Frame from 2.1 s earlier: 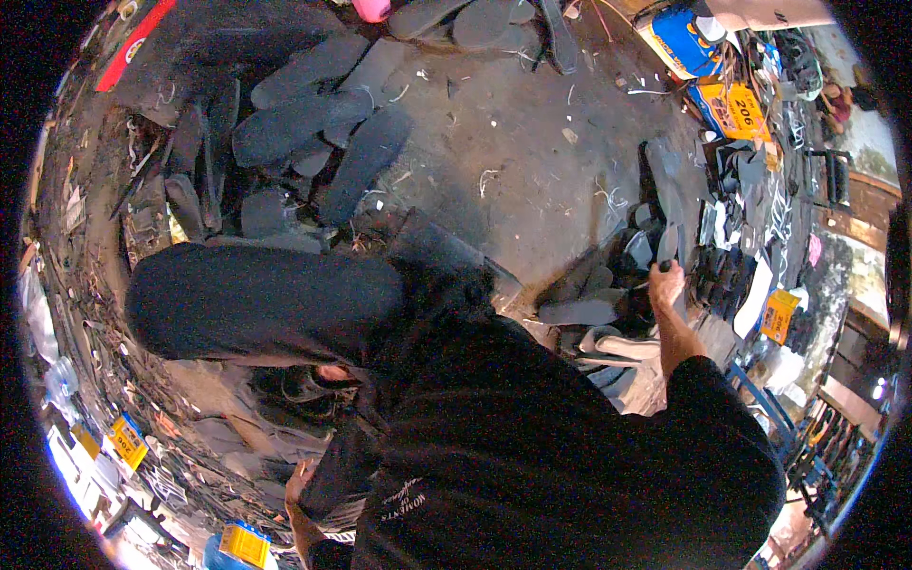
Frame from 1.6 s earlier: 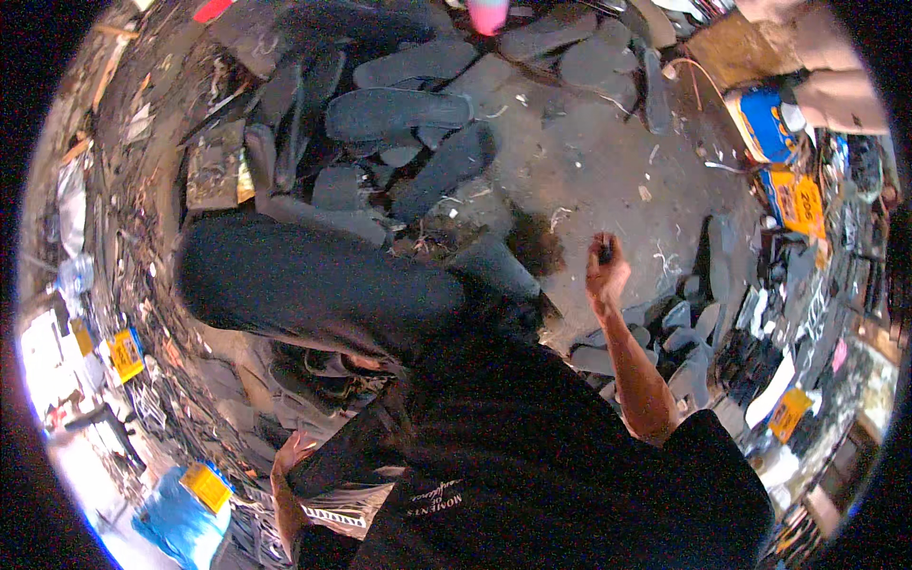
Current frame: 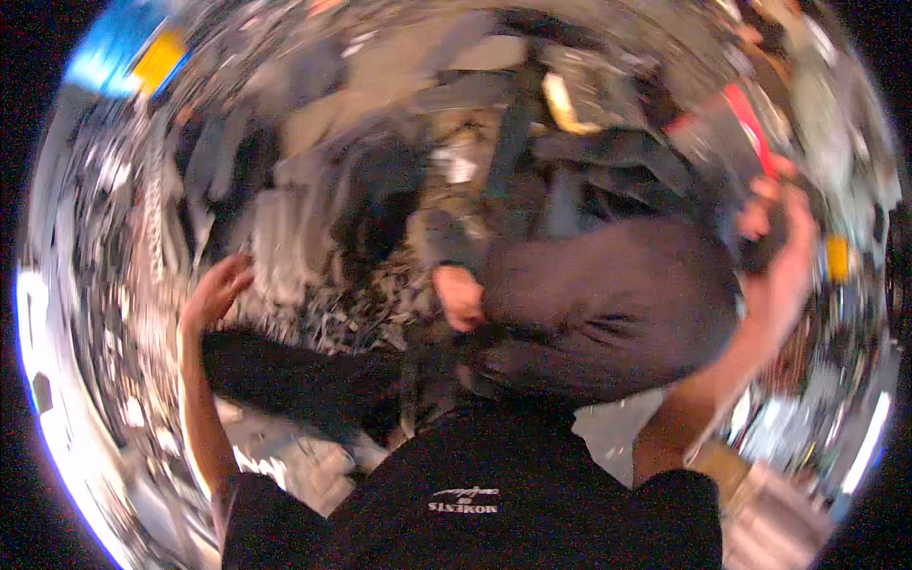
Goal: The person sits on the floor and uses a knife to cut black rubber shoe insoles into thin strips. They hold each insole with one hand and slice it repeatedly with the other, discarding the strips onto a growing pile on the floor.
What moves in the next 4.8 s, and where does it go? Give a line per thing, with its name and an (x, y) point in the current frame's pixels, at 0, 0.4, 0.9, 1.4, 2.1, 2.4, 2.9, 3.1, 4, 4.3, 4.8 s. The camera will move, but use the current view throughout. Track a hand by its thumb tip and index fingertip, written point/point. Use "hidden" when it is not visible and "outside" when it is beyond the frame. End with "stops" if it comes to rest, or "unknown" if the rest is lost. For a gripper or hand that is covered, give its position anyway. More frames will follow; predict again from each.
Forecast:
long knife with black handle: (770, 228) outside outside outside (356, 128) (340, 36) (152, 153) (131, 189) (315, 348) (297, 366) (297, 386)
black rubber insole: hidden (272, 85) (272, 85) (272, 85) (272, 85) (277, 66) (113, 340) (141, 375) (222, 473) (225, 481) (240, 471)
black rubber insole: hidden (297, 71) (297, 71) (297, 71) (297, 71) (301, 49) (133, 299) (127, 338) (203, 415) (213, 413) (226, 411)
left hand: (248, 275)/(248, 266) (219, 333)/(235, 334) (431, 386)/(441, 393) (446, 374)/(453, 382) (473, 432)/(482, 437) (484, 453)/(490, 459) (217, 369)/(158, 382) (213, 384)/(189, 383) (243, 426)/(263, 414) (248, 431)/(267, 422) (256, 447)/(269, 433)
right hand: (774, 189)/(759, 161) (771, 21)/outside outside (341, 29)/(345, 21) (330, 104)/(356, 94) (320, 76)/(333, 78) (176, 172)/(193, 183) (161, 213)/(182, 226) (356, 357)/(346, 338) (318, 371)/(301, 364) (308, 379)/(302, 377)

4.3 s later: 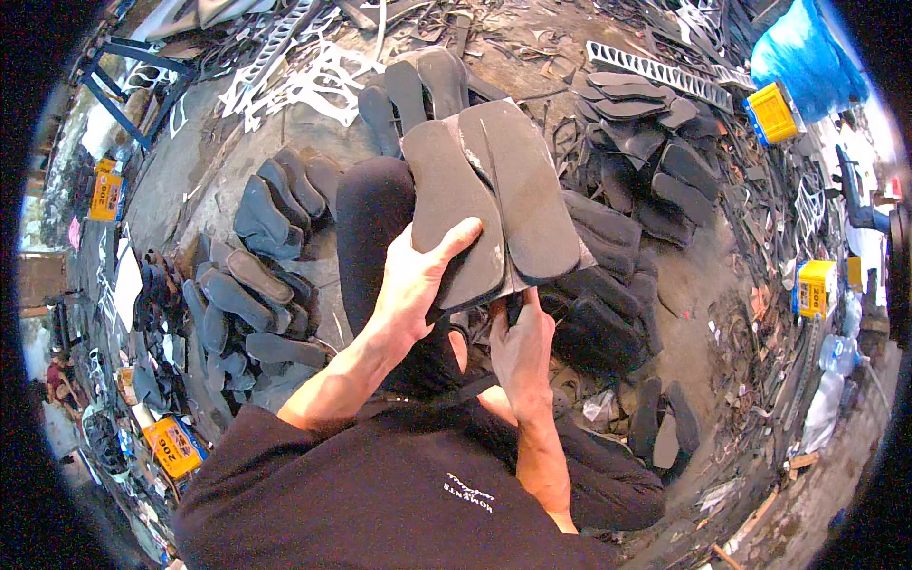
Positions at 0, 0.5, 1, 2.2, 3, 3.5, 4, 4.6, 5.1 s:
long knife with black handle: (510, 278) (483, 257) (479, 257) (536, 277) (665, 241) (508, 311) (457, 270) (579, 159) (514, 318)
black rubber insole: (453, 214) (440, 208) (447, 220) (475, 325) (467, 244) (444, 201) (424, 231) (481, 274) (468, 307)
black rubber insole: (523, 192) (505, 179) (515, 200) (534, 256) stops
left hand: (477, 222)/(462, 218) (446, 210)/(445, 209) (453, 223)/(443, 215) (477, 235)/(488, 260) (440, 225)/(429, 222) (468, 231)/(483, 232) (442, 293)/(449, 292) (482, 340)/(485, 328) (486, 211)/(491, 230)
right hand: (500, 303)/(511, 284) (491, 280)/(492, 267) (479, 242)/(486, 214) (543, 334)/(541, 324) (656, 313)/(614, 332) (508, 363)/(515, 352) (489, 334)/(487, 352) (523, 220)/(508, 228) (516, 362)/(511, 358)

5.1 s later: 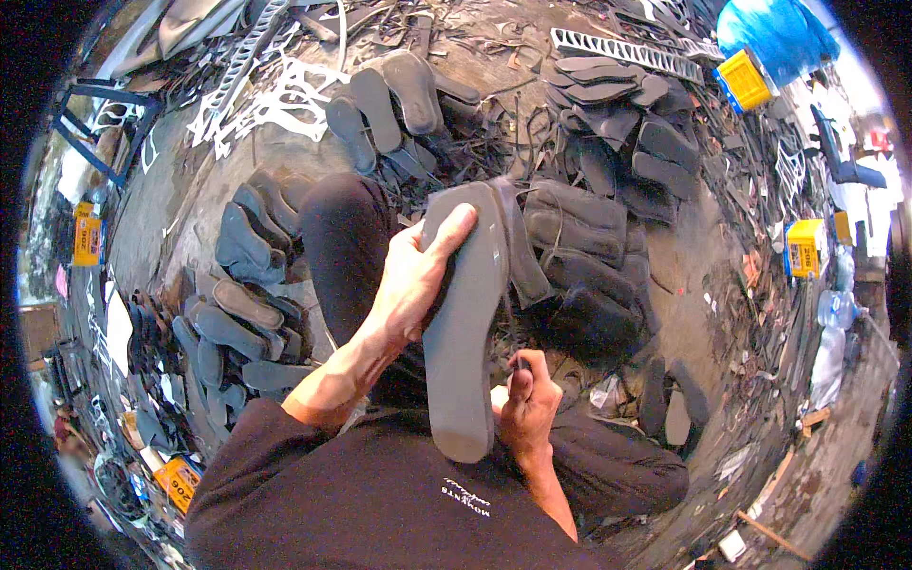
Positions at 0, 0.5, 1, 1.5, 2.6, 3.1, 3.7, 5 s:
long knife with black handle: (510, 316) (567, 194) (521, 258) (649, 223) (587, 288) (681, 376) (568, 359) (594, 239)
black rubber insole: (465, 316) (484, 337) (506, 383) (435, 147) (525, 359) (640, 547) hidden hidden
black rubber insole: (526, 264) (526, 264) (526, 264) (526, 264) (526, 264) (510, 235) (555, 252) (529, 360)
left hand: (469, 211)/(476, 229) (546, 295)/(538, 276) (571, 370)/(570, 346) (404, 177)/(409, 173) (463, 306)/(503, 280) (544, 253)/(487, 247) (554, 244)/(549, 243) (563, 328)/(553, 302)
right hand: (519, 361)/(512, 357) (612, 277)/(595, 319) (605, 323)/(588, 344) (654, 288)/(607, 323) (591, 340)/(534, 338) (661, 393)/(642, 370) (579, 375)/(563, 381) (595, 324)/(571, 337)

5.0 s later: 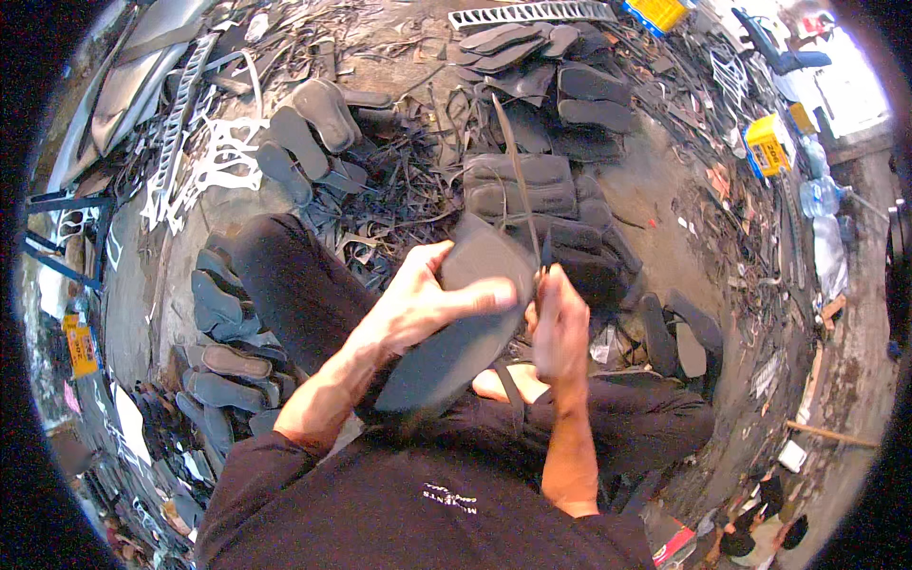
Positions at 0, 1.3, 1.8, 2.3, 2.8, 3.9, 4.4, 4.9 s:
long knife with black handle: (522, 192) (486, 282) (515, 277) (569, 199) (547, 236) (470, 305) (476, 282) (445, 230)
black rubber insole: (456, 325) (389, 185) (468, 226) (490, 245) (467, 277) (439, 352) (419, 351) (453, 356)
left hand: (504, 287)/(494, 266) (433, 225)/(424, 216) (476, 311)/(479, 287) (488, 352)/(485, 321) (480, 312)/(483, 288) (454, 258)/(465, 266) (436, 255)/(458, 254) (472, 287)/(482, 278)
right hand: (548, 277)/(532, 298) (506, 337)/(504, 345) (528, 298)/(523, 313) (521, 308)/(522, 284) (480, 352)/(495, 327) (497, 351)/(507, 336) (503, 338)/(518, 328) (531, 272)/(546, 307)

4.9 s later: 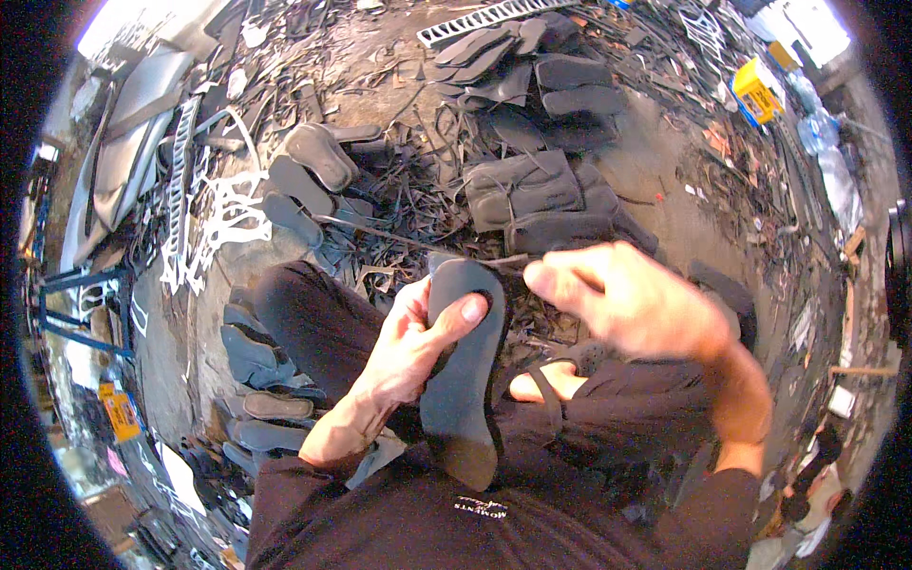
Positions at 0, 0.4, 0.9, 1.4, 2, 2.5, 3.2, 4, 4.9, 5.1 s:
long knife with black handle: (442, 251) (532, 151) (457, 312) (395, 302) (662, 233) (652, 282) (539, 183) (433, 291) (436, 222) (435, 287)
black rubber insole: (462, 370) (320, 188) (349, 260) (356, 287) (587, 218) hidden hidden hidden hidden hidden
black rubber insole: (564, 279) (564, 279) (564, 279) (564, 279) (564, 279) (564, 279) (415, 262) (336, 290) (401, 309) (412, 366)
black rubber insole: (583, 253) (583, 253) (583, 253) (583, 253) (583, 253) (583, 253) (479, 247) (433, 219) (412, 158) (412, 158)
left hand: (477, 300)/(489, 288) (300, 259)/(307, 244) (379, 268)/(391, 271) (391, 323)/(396, 317) (488, 278)/(480, 280) (553, 275)/(561, 241) (434, 283)/(425, 275) (382, 297)/(376, 292) (413, 330)/(416, 319) (392, 278)/(422, 279)
right hand: (530, 275)/(556, 304) (569, 207)/(542, 263) (484, 359)/(495, 341) (441, 341)/(462, 345) (607, 275)/(604, 267) (621, 291)/(610, 293) (525, 264)/(534, 257) (456, 334)/(453, 312) (433, 326)/(438, 295) (474, 359)/(469, 350)

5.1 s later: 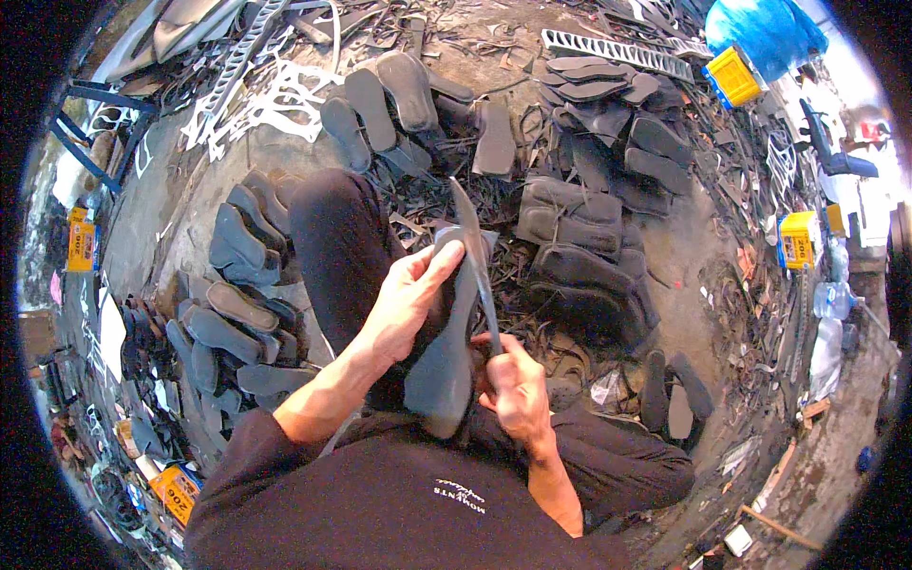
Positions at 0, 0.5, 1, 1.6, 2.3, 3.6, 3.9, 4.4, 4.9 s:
long knife with black handle: (480, 271) (515, 298) (477, 277) (478, 247) (467, 306) (501, 318) (542, 226) (528, 309) (494, 282)
black rubber insole: (446, 339) (453, 368) (469, 386) (386, 206) (410, 237) (445, 300) (468, 366) (439, 308) (445, 362)
left hand: (452, 243)/(473, 258) (493, 282)/(506, 290) (539, 346)/(537, 346) (446, 228)/(441, 233) (419, 281)/(438, 286) (452, 216)/(462, 224) (519, 356)/(513, 331) (484, 294)/(480, 262) (490, 382)/(493, 350)
right hand: (490, 356)/(479, 343) (556, 360)/(560, 348) (563, 312)/(557, 322) (508, 327)/(501, 333) (483, 306)/(476, 328) (505, 366)/(502, 364) (547, 310)/(533, 322) (557, 374)/(546, 381) (554, 366)/(537, 382)

